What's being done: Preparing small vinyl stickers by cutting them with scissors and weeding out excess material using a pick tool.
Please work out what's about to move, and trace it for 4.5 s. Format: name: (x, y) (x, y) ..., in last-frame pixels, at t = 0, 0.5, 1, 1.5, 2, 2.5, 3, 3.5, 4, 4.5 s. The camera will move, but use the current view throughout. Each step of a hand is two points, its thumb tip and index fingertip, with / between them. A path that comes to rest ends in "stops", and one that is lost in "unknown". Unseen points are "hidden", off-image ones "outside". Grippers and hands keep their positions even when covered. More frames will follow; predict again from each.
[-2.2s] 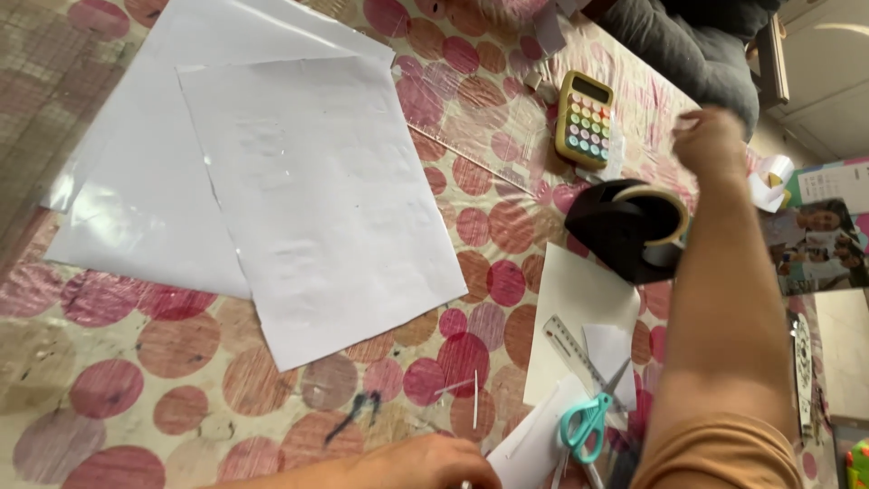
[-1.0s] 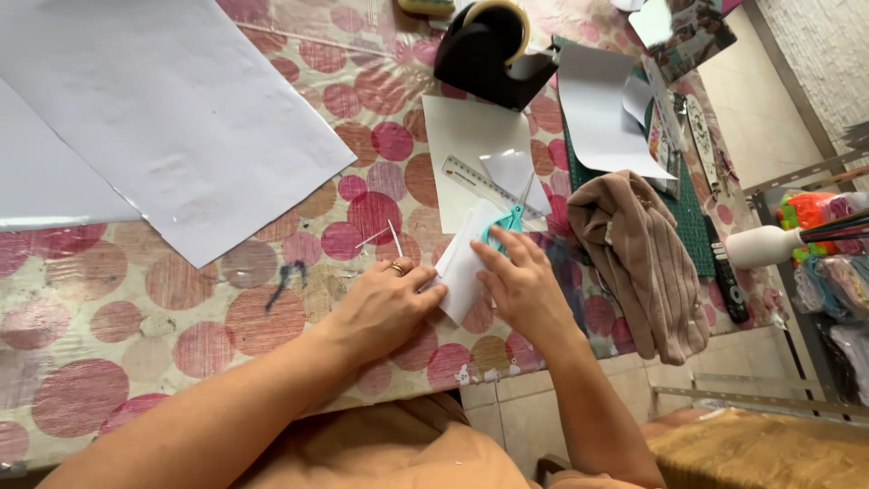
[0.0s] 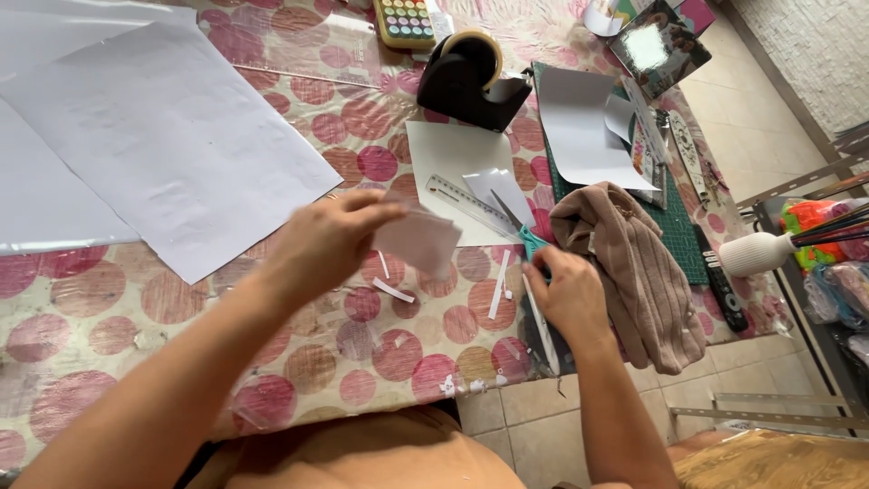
teal-handled scissors: (530, 240) (509, 252) stops
glossy vinyl sheet with white backing: (414, 238) (364, 216) (361, 216) (341, 190) (353, 204) (322, 153) (298, 136) (302, 140) (301, 140) (359, 214)
small white rectangular card: (494, 194) (491, 184) (426, 213) (463, 239) (442, 233) (479, 261) (515, 298) (353, 394) (370, 278) (351, 230)
left hand: (375, 227)/(404, 213) (304, 215)/(313, 186) (312, 217)/(312, 163) (284, 196)/(281, 142) (296, 199)/(305, 159) (264, 174)/(247, 132) (236, 162)/(216, 130) (240, 165)/(219, 133) (237, 165)/(220, 135) (312, 208)/(324, 189)
right hand: (523, 269)/(534, 264) (487, 193)/(510, 180) (418, 206)/(411, 190) (462, 233)/(457, 230) (433, 176)/(419, 155) (453, 223)/(451, 212) (512, 262)/(496, 273) (346, 359)/(320, 364) (376, 236)/(370, 254) (350, 218)/(368, 220)

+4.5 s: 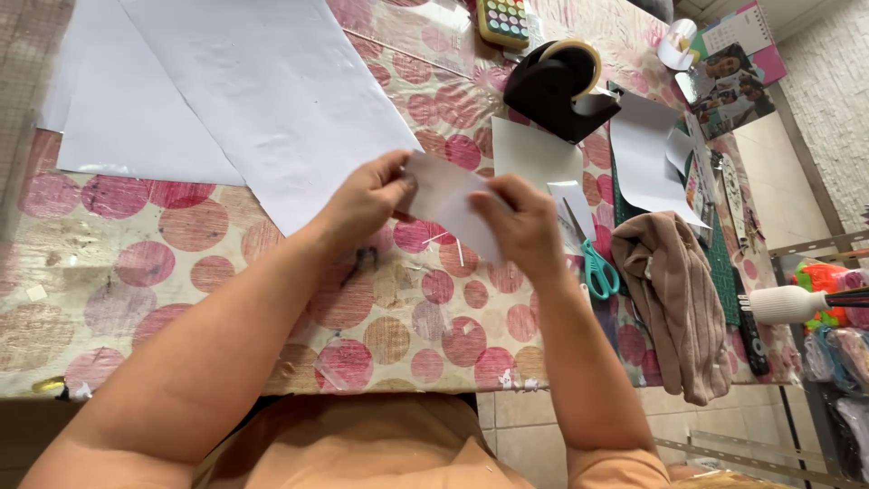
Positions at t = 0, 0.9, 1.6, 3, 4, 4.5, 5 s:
glossy vinyl sheet with white backing: (448, 194) (476, 202) (480, 208) (469, 221) (461, 231) (454, 194) (456, 207)
small white rectangular card: (459, 208) (448, 184) (451, 192) (448, 196) (448, 195) (438, 203) (439, 203)
left hand: (414, 179)/(427, 163) (424, 181)/(423, 163) (429, 190)/(425, 167) (430, 195)/(427, 171) (438, 198)/(429, 170) (425, 210)/(428, 187) (418, 207)/(428, 185)
right hand: (463, 196)/(474, 201) (500, 184)/(507, 167) (504, 190)/(512, 179) (499, 180)/(501, 175) (482, 194)/(498, 187) (464, 200)/(478, 188) (460, 202)/(471, 168)

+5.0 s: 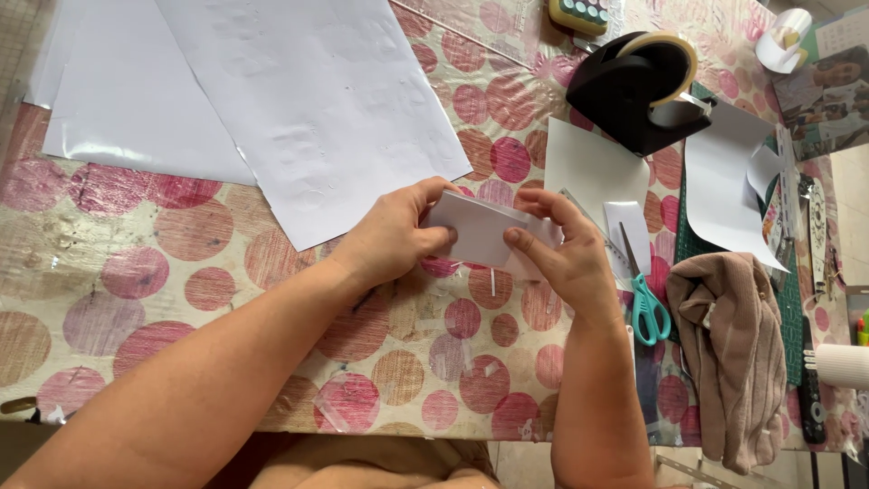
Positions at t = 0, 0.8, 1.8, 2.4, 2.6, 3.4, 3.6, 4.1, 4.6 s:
teal-handled scissors: (645, 297) (645, 297) (671, 315) (528, 382) (521, 346) (519, 331) stops
glossy vinyl sheet with white backing: (496, 239) (509, 238) (528, 226) (520, 220) (517, 231) (520, 251) (519, 253) (514, 254) (508, 256)
small white rectangular card: (475, 231) (470, 230) (481, 218) (478, 216) (481, 225) (487, 242) (488, 246) stops
left hand: (451, 235)/(466, 208) (457, 226)/(464, 232) (476, 220)/(477, 217) (474, 217)/(469, 216) (477, 226)/(476, 224) (483, 243)/(481, 244) (485, 245)/(478, 254) (484, 250)/(473, 244) (486, 250)/(482, 244)
right hand: (501, 233)/(519, 192) (584, 202)/(584, 206) (672, 326)/(672, 322) (539, 402)/(508, 388) (527, 357)/(504, 358) (520, 341)/(500, 350) (516, 337)/(502, 349) (515, 331)/(499, 348) (513, 328)/(495, 347)

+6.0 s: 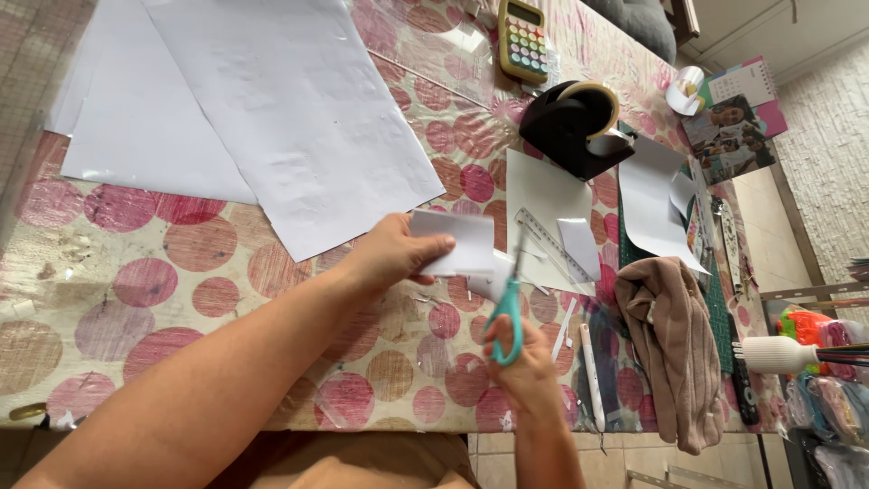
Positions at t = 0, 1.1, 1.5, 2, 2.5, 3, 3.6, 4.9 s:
teal-handled scissors: (511, 299) (613, 275) stops
glossy vinyl sheet with white backing: (452, 243) (436, 212) (436, 217) (463, 229) (443, 236) (429, 205) (408, 176) (456, 247)
small white rectangular card: (452, 244) (455, 210) (450, 214) (484, 223) (476, 222) (508, 216) (450, 304) (450, 304)
small white vinyl offcut: (490, 278) (498, 268) (627, 229) stops
left hand: (454, 246)/(446, 244) (442, 209)/(432, 219) (437, 219)/(427, 228) (481, 242)/(468, 243) (464, 243)/(462, 227) (443, 195)/(442, 196) (418, 158)/(416, 163) (458, 242)/(458, 228)
right hand: (508, 318)/(491, 339) (473, 272)/(492, 233) (641, 202)/(646, 199) (480, 237)/(491, 208) (477, 247)/(493, 208) (497, 236)/(508, 219) (464, 279)/(468, 250) (491, 233)/(490, 224)

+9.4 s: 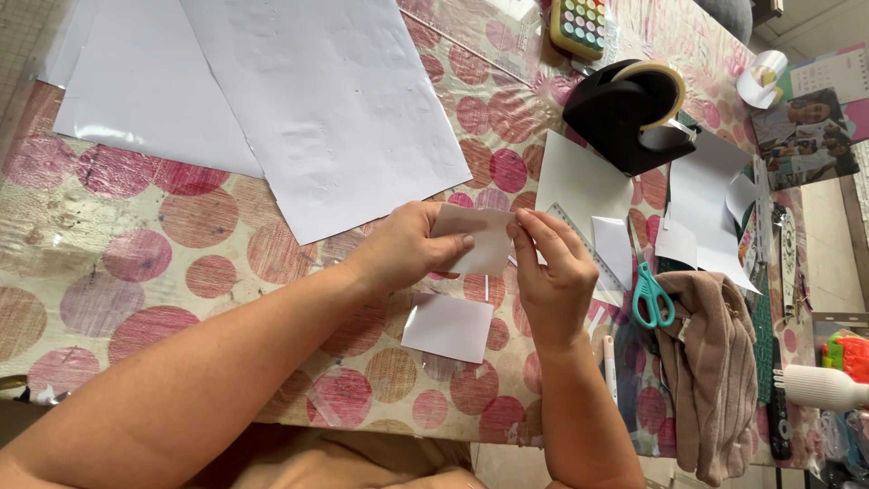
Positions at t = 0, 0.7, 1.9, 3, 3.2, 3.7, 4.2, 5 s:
glossy vinyl sheet with white backing: (472, 239) (474, 238) (467, 228) (387, 172) stops
clear adhesive film: hidden hidden (452, 276) (558, 359) (528, 354) (475, 338) (461, 332) (462, 348)
left hand: (472, 241)/(479, 230) (470, 240)/(481, 230) (460, 203)/(453, 223) (530, 403)/(514, 329) (467, 347)/(475, 314) (442, 335)/(443, 289) (428, 326)/(430, 282) (429, 355)/(444, 317)
right hand: (515, 224)/(521, 213) (513, 223)/(520, 216) (492, 255)/(495, 256) (594, 351)/(606, 352) (563, 346)/(578, 344) (514, 329)/(528, 323) (498, 324)/(512, 316) (491, 335)/(514, 316)

